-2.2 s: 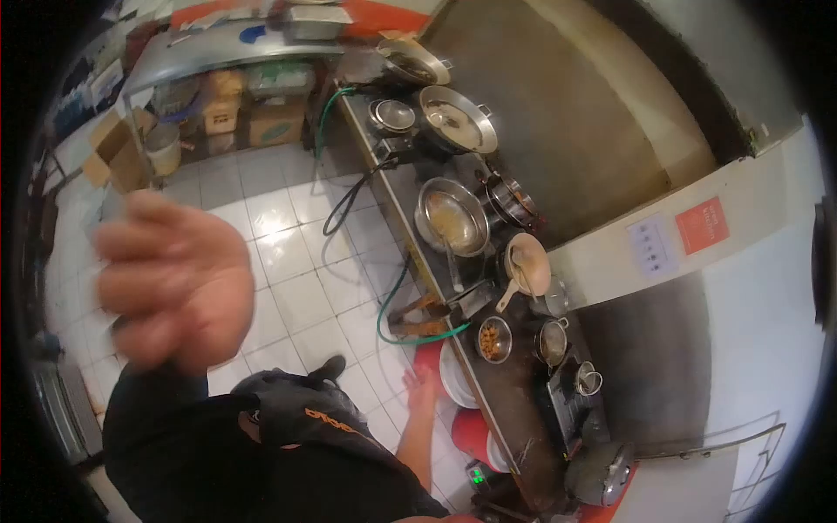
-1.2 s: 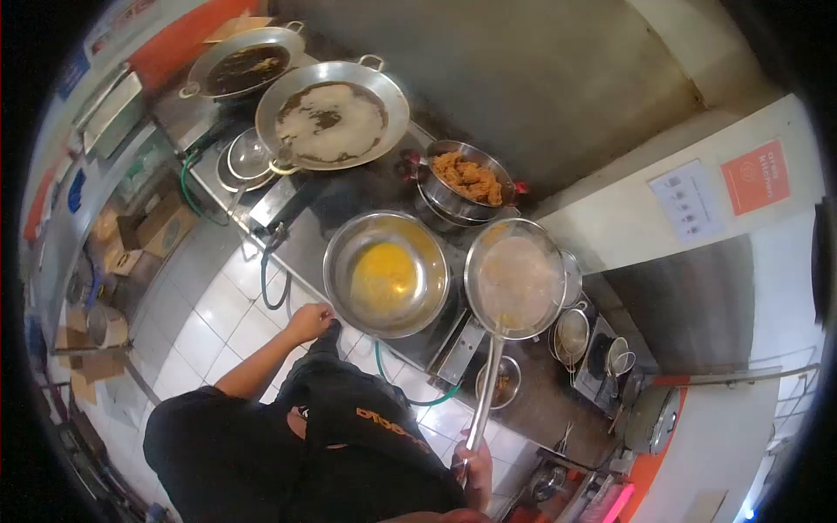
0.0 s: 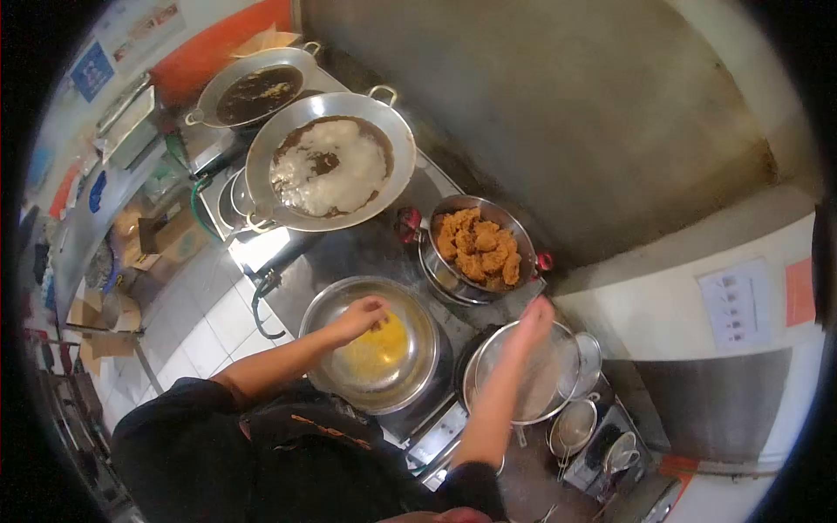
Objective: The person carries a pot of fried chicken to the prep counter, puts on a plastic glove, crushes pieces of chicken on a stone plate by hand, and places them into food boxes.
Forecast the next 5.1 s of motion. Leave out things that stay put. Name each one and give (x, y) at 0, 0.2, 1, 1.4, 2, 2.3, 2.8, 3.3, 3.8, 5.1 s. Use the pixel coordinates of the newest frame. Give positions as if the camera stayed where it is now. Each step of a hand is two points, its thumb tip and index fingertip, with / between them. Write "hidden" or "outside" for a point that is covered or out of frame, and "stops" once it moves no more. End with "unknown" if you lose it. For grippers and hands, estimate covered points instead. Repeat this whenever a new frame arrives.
red-handled steamer pot of fried chicken: (479, 246) (477, 247) (479, 245) (482, 253) (388, 322) (369, 351) (364, 352) (336, 352) (304, 423) (333, 482)
large steel bowl: (370, 344) (370, 344) (370, 344) (370, 344) (370, 344) (370, 344) (356, 356) (331, 358) (287, 441) (330, 500)
left hand: (385, 314)/(390, 309) (420, 272)/(417, 264) (411, 224)/(412, 224) (401, 254)/(405, 258) (277, 341)/(297, 347) (264, 377)/(288, 383) (283, 377)/(301, 374) (270, 368)/(272, 349) (193, 396)/(207, 377) (398, 477)/(407, 486)
right hand: (537, 303)/(536, 300) (547, 256)/(542, 255) (550, 254)/(548, 253) (560, 240)/(557, 236) (482, 293)/(477, 280) (446, 326)/(444, 317) (434, 326)/(439, 325) (419, 364)/(414, 363) outside/(388, 512) (234, 509)/(240, 507)

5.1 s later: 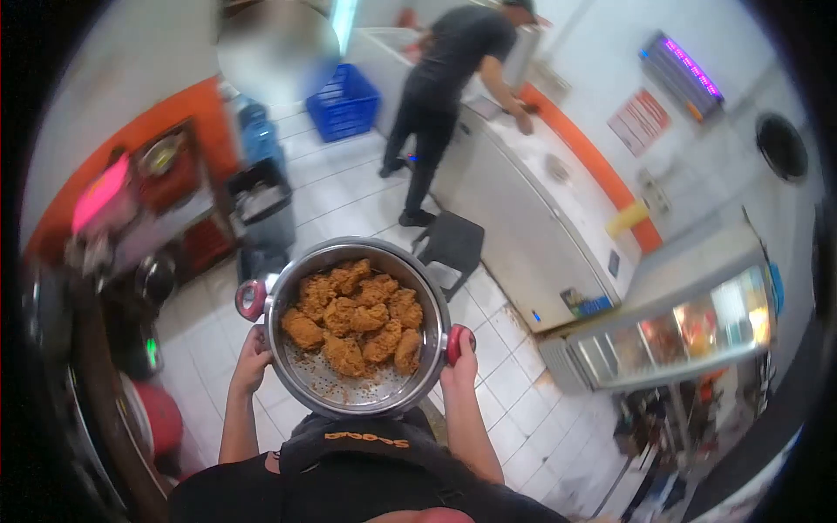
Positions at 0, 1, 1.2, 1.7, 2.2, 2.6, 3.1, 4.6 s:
red-handled steamer pot of fried chicken: (356, 328) (324, 335) (320, 329) (294, 272) (223, 178) (170, 115) (109, 124) hidden
large steel bowl: (356, 333) (335, 355) (333, 343) (312, 267) (222, 176) (167, 109) (106, 116) hidden
left hand: (276, 353)/(274, 331) (271, 404)/(256, 385) (267, 386)/(254, 373) (291, 346)/(273, 343) (194, 238)/(183, 233) (147, 159)/(141, 158) (97, 160)/(93, 161) unknown
right hand: (468, 332)/(460, 329) (429, 277)/(419, 277) (419, 274)/(410, 273) (340, 188)/(333, 191) (286, 119)/(282, 125) (219, 66)/(216, 71) (137, 78)/(138, 82) unknown

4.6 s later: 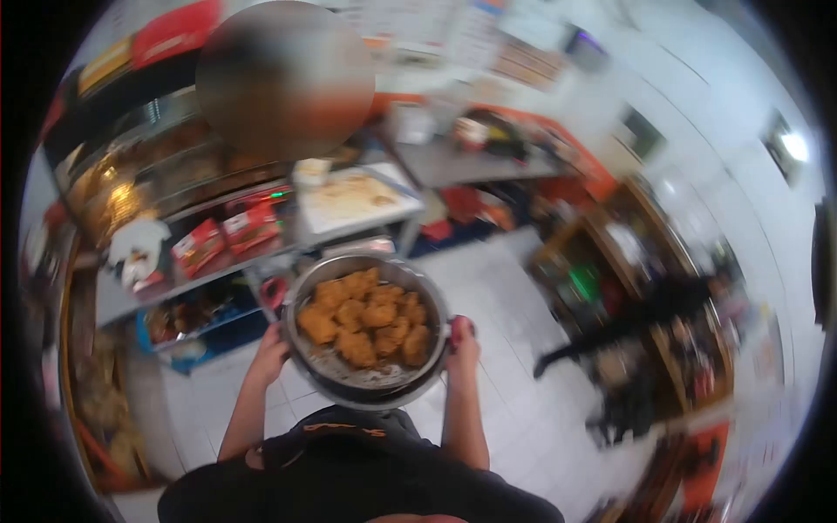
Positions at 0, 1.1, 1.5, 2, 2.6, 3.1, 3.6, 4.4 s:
red-handled steamer pot of fried chicken: (365, 323) (363, 192) stops
large steel bowl: (364, 340) (390, 184) stops
left hand: (291, 346)/(292, 324) (358, 268)/(354, 268) (357, 271)/(354, 269) (323, 239)/(322, 242) (309, 198)/(298, 192) (319, 188)/(319, 190) (319, 184)/(316, 185) (364, 193)/(364, 191)
right hand: (466, 319)/(458, 320) (428, 229)/(427, 232) (372, 262)/(371, 263) (358, 258)/(357, 260) (338, 186)/(333, 184) (325, 183)/(323, 179) (337, 168)/(334, 162) (374, 149)/(344, 150)

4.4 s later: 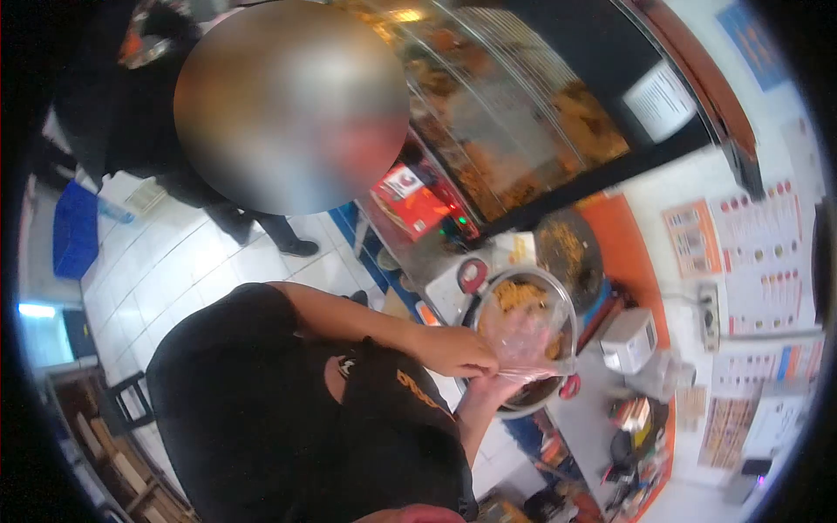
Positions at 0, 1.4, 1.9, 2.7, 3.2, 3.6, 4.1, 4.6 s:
fried chicken piece: hidden (537, 321) (578, 252) stops
fried chicken piece: hidden hidden (547, 318) (548, 315) (564, 261) stops
fried chicken piece: (538, 372) (538, 372) (538, 372) (538, 372) (538, 372) (538, 372) (538, 368) (575, 319)
left hand: (479, 378)/(486, 374) (416, 276)/(420, 271) (420, 281)/(424, 276) (412, 277)/(415, 273) (409, 275)/(414, 272) (418, 279)/(422, 275) (434, 288)/(436, 285) (437, 245)/(439, 234)
right hand: (557, 371)/(546, 322) (555, 331)/(562, 320) (579, 289)/(582, 286) (564, 314)/(561, 314) (594, 291)/(590, 293) (577, 346)/(587, 328) (523, 362)/(534, 340) (571, 330)/(575, 306)

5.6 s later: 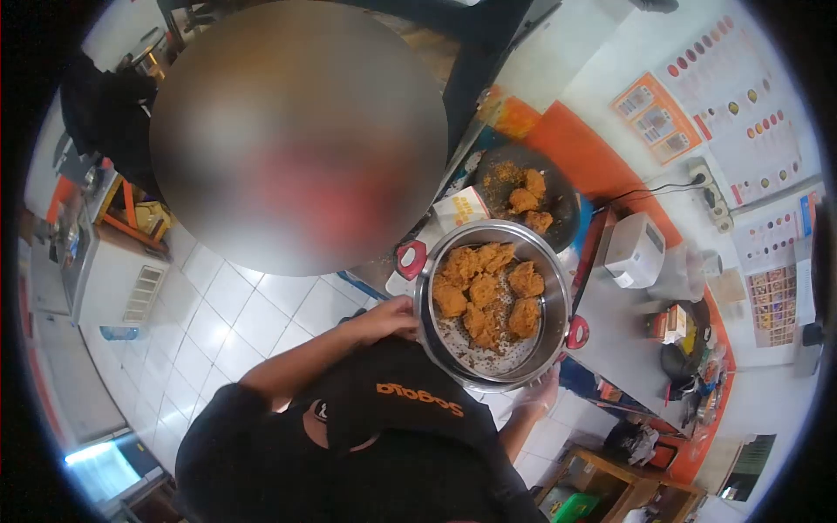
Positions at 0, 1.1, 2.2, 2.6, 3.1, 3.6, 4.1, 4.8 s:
red-handled steamer pot of fried chicken: (493, 301) (434, 300) (441, 300) (442, 303) (431, 304) (432, 302) (436, 300) (439, 297)
large steel bowl: (489, 320) (442, 307) (449, 308) (443, 317) (419, 327) (420, 323) (429, 318) (447, 303)
stone pestle: hidden (573, 211) (548, 216) (550, 215) (537, 214) (534, 218) (543, 213) (537, 209)
left hand: (418, 322)/(424, 309) (362, 340)/(360, 328) (373, 342)/(367, 332) stops
right hand: (554, 369)/(548, 360) (584, 230)/(582, 217) (543, 215)/(549, 196) (549, 210)/(550, 202) (529, 211)/(528, 205) (530, 211)/(532, 204) (532, 197)/(529, 194) (540, 207)/(540, 192)

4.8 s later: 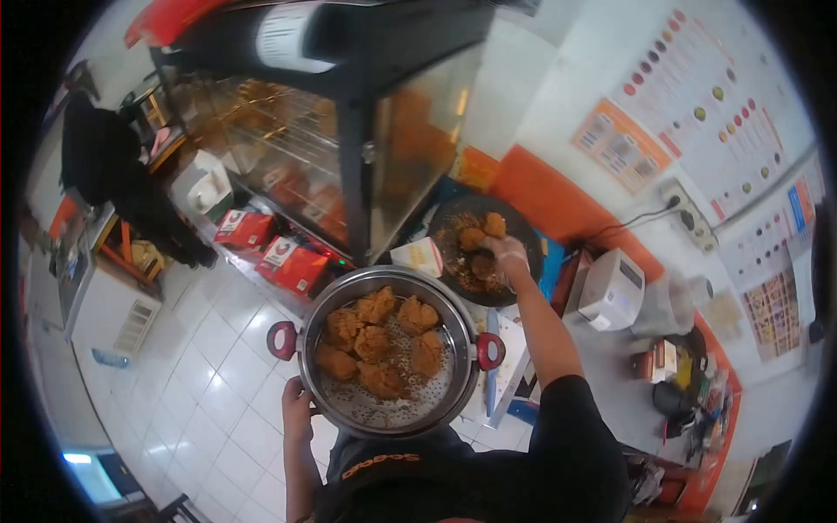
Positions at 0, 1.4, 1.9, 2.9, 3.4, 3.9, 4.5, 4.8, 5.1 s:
stone pestle: (488, 258) (471, 265) (482, 253) (477, 229) (485, 234) (490, 225) (496, 218) (497, 221) (510, 208)
right hand: (489, 255)/(491, 240) (465, 256)/(476, 251) (478, 243)/(477, 243) (473, 225)/(474, 216) (482, 222)/(487, 223) (487, 222)/(486, 222) (499, 217)/(498, 210) (496, 218)/(499, 215) (508, 205)/(505, 199)

